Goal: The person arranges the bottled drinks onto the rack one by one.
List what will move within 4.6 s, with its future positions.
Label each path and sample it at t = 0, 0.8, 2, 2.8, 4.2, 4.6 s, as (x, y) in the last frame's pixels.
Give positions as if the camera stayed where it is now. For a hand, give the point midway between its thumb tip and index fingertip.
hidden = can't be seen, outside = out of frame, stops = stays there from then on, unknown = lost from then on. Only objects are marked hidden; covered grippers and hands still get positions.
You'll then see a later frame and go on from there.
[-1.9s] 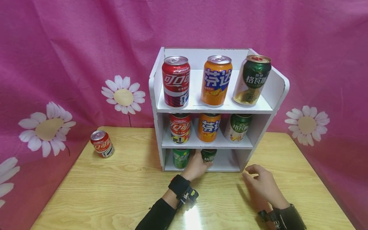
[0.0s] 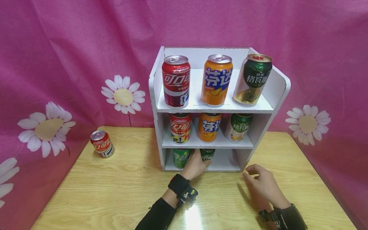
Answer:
left hand: (207, 149) (207, 148) (192, 177) (129, 148) (106, 132) (110, 137)

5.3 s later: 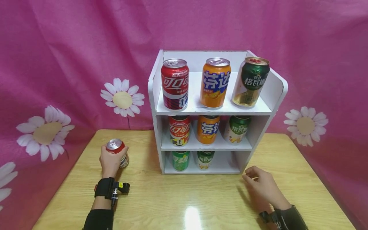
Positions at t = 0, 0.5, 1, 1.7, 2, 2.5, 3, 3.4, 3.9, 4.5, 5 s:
red Coca-Cola can: (117, 153) (123, 147) (126, 148) (145, 160) (168, 171) (191, 182) (214, 189) (226, 181) (227, 172) (229, 166) (229, 162)
left hand: (124, 144) (130, 138) (134, 138) (157, 152) (178, 164) (201, 177) (222, 185) (232, 177) (233, 168) (234, 160) (234, 157)

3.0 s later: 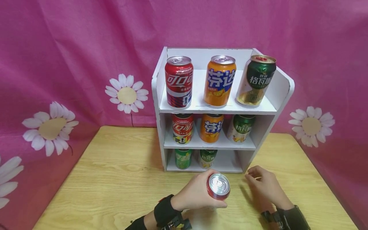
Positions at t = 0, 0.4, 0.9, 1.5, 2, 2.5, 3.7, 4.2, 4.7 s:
red Coca-Cola can: (217, 188) (229, 181) (230, 172) (232, 165) (232, 162) (234, 160) stops
left hand: (224, 185) (235, 177) (236, 168) (237, 160) (236, 156) (239, 153) (237, 152) unknown

